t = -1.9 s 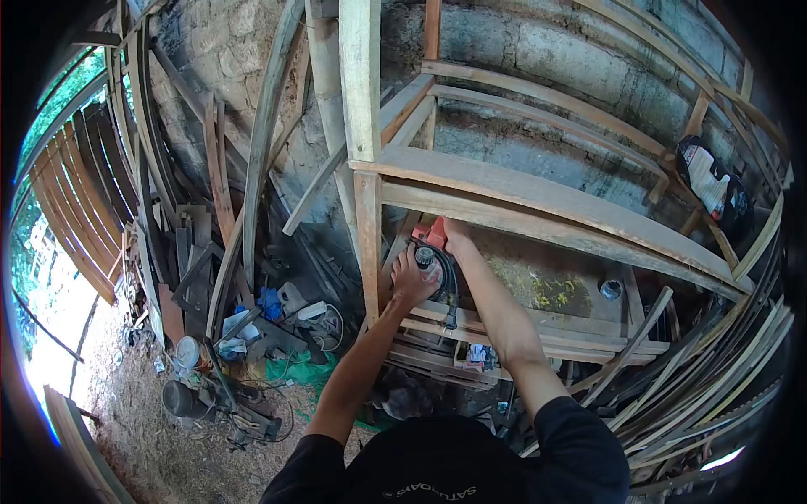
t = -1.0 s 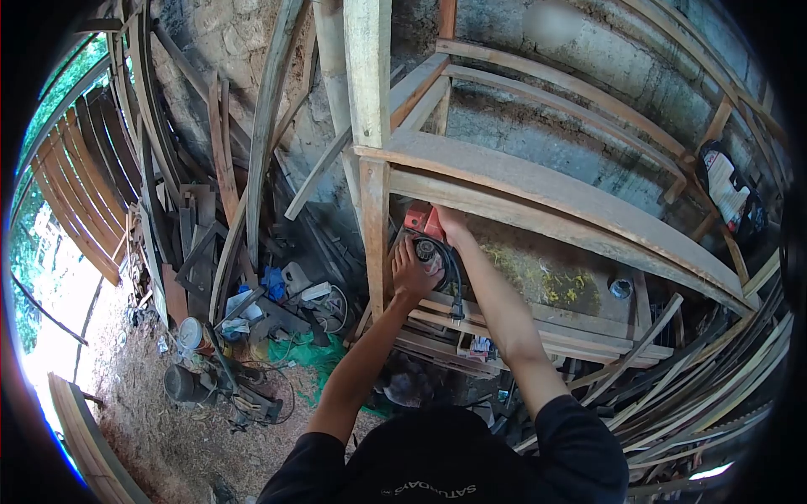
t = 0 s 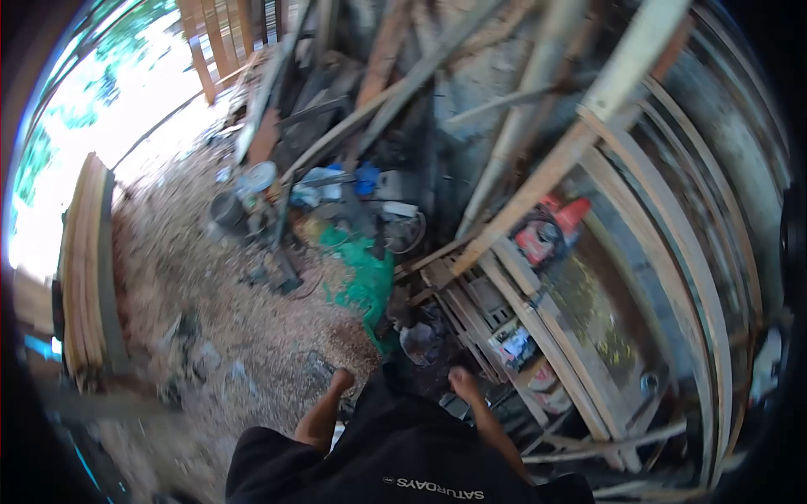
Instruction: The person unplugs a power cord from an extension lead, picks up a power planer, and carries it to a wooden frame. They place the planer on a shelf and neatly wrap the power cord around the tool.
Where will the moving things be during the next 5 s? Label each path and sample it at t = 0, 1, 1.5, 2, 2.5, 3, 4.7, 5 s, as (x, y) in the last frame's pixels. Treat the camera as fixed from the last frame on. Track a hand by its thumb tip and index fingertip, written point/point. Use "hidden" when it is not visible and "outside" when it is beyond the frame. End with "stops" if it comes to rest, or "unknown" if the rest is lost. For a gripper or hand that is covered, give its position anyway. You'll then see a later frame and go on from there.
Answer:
left hand: (354, 377)/(348, 375) (303, 439)/(306, 439) (231, 414)/(234, 413) (251, 442)/(256, 442) (164, 383)/(169, 385) (134, 353)/(137, 354) (179, 494)/(182, 492) (163, 496)/(166, 494)
right hand: (451, 373)/(450, 374) (389, 346)/(392, 336) (246, 345)/(251, 339) (196, 338)/(197, 330) (170, 301)/(176, 296) (153, 292)/(162, 288) (136, 451)/(139, 449) (119, 456)/(121, 453)

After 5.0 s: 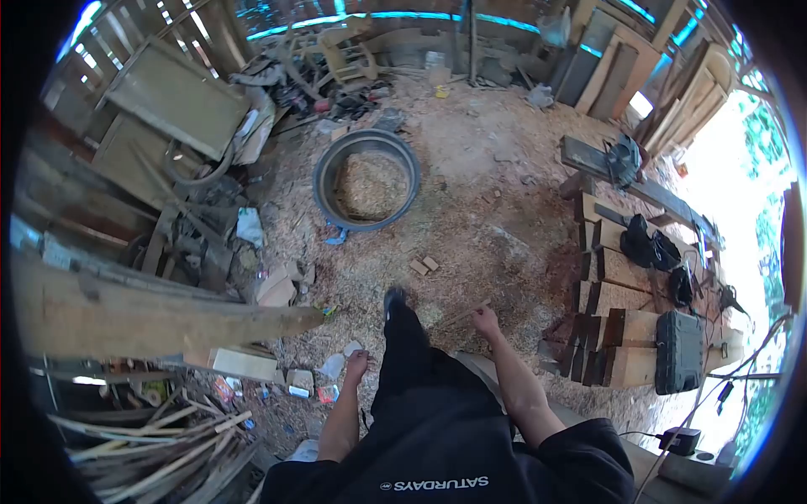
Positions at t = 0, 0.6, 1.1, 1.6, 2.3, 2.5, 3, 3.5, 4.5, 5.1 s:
left hand: (366, 350)/(367, 352) (377, 203)/(378, 206) (410, 140)/(410, 144) (461, 76)/(460, 80) (485, 53)/(483, 56) (518, 53)/(515, 56) (574, 61)/(573, 63) (601, 76)/(599, 78) (648, 107)/(645, 108) (683, 143)/(680, 144)
right hand: (472, 312)/(474, 311) (502, 253)/(498, 259) (500, 207)/(497, 211) (538, 120)/(535, 125) (529, 96)/(525, 100) (537, 101)/(533, 102) (601, 95)/(598, 97) (611, 113)/(608, 114) (654, 144)/(652, 144) (670, 160)/(668, 161)

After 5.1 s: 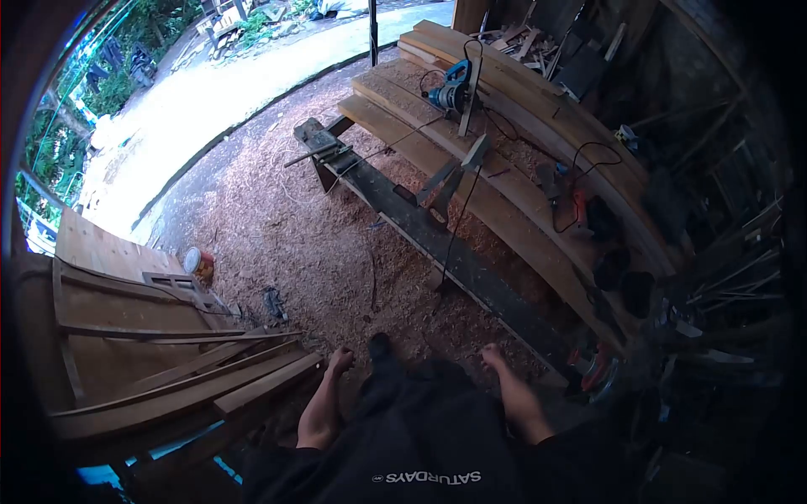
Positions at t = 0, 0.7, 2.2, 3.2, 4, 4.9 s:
black power cord with white plug: (459, 220) (459, 220) (459, 220) (451, 198) (452, 194) (466, 220)
long extension socket block: (475, 151) (475, 151) (468, 141) (464, 133) (468, 135) (467, 148)
left hand: (351, 351)/(352, 352) (368, 252)/(368, 257) (463, 141)/(464, 152) (455, 129)/(448, 144) (461, 128)/(455, 142) (457, 144)/(452, 153)
right hand: (478, 350)/(479, 351) (470, 293)/(479, 290) (478, 161)/(481, 166) (454, 139)/(457, 140) (457, 136)/(461, 138) (482, 163)/(481, 172)

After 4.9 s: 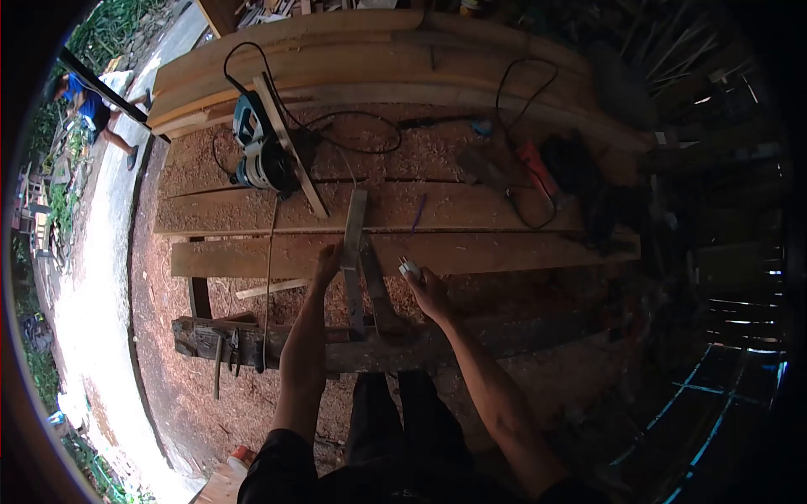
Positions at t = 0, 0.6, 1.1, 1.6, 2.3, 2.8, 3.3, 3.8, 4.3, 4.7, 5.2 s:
black power cord with white plug: (414, 277) (428, 310) (497, 376) (564, 444) (596, 473) (661, 420) (681, 444) (730, 383) (725, 371) (741, 356) (756, 354)
left hand: (339, 240)/(341, 246) (398, 311)/(404, 305) (478, 383)/(482, 379) (490, 419)/(488, 414) (608, 474)/(607, 465) (613, 387)/(616, 384) (653, 350)/(647, 347) (734, 369)/(725, 371) (744, 341)/(737, 342) (709, 341)/(704, 343) (682, 364)/(675, 362)
right hand: (407, 274)/(413, 276) (427, 300)/(424, 305) (537, 360)/(523, 358) (618, 461)/(612, 453) (597, 476)/(606, 458) (668, 453)/(668, 449) (702, 449)/(698, 443) (704, 405)/(698, 395) (721, 374)/(717, 368) (750, 342)/(745, 345) (774, 344)/(771, 343)

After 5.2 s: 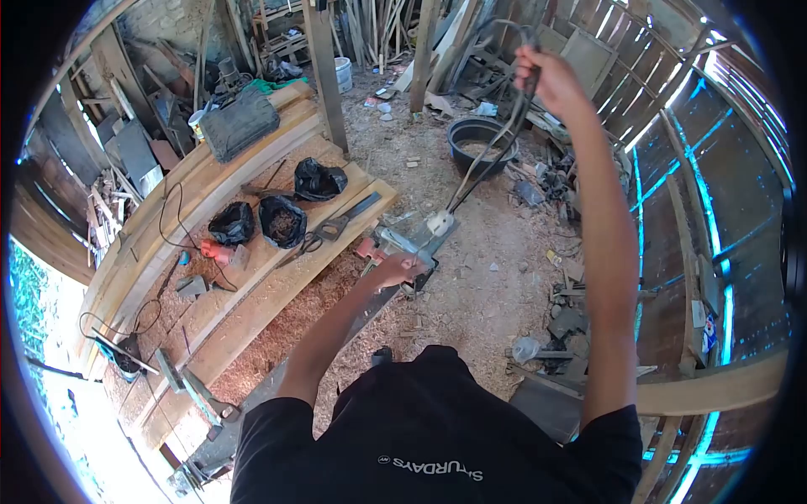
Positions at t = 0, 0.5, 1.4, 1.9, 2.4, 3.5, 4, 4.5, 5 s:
black power cord with white plug: (504, 107) (558, 137) (446, 161) (511, 163) (493, 158) (416, 181) (428, 181) (436, 202) (457, 225)
left hand: (422, 264)/(424, 266) (382, 263)/(382, 264) (367, 217)/(357, 218) (287, 255)/(286, 254) (239, 141)/(242, 147) (359, 212)/(356, 210) (340, 229)/(340, 225) (358, 229)/(357, 227) (367, 228)/(368, 226)
right hand: (524, 45)/(516, 54) (565, 96)/(560, 104) (439, 124)/(440, 134) (520, 113)/(522, 123) (490, 153)/(496, 139) (418, 165)/(425, 169) (430, 177)/(441, 180) (438, 196)/(445, 197) (460, 225)/(468, 225)

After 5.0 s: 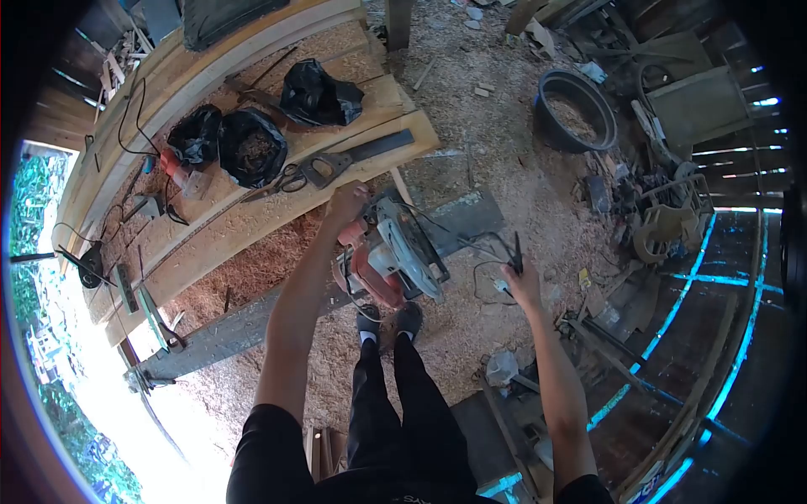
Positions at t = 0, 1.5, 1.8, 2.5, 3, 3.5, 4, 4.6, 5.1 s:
black power cord with white plug: (498, 262) (466, 360) (477, 374) (415, 393) (355, 342) (447, 299) (423, 209) (443, 213) (431, 239)
left hand: (366, 198)/(369, 195) (419, 337)/(415, 335) (364, 358)/(363, 353) (293, 354)/(295, 330) (279, 323)/(287, 326) (278, 280)/(282, 289) (323, 239)/(326, 242) (345, 230)/(341, 222) (343, 251)/(342, 241)
right hand: (503, 265)/(514, 268) (469, 373)/(468, 375) (499, 377)/(493, 383) (435, 370)/(430, 366) (358, 369)/(378, 363) (453, 320)/(472, 316) (427, 219)/(439, 225) (447, 217)/(453, 225) (441, 241)/(447, 247)

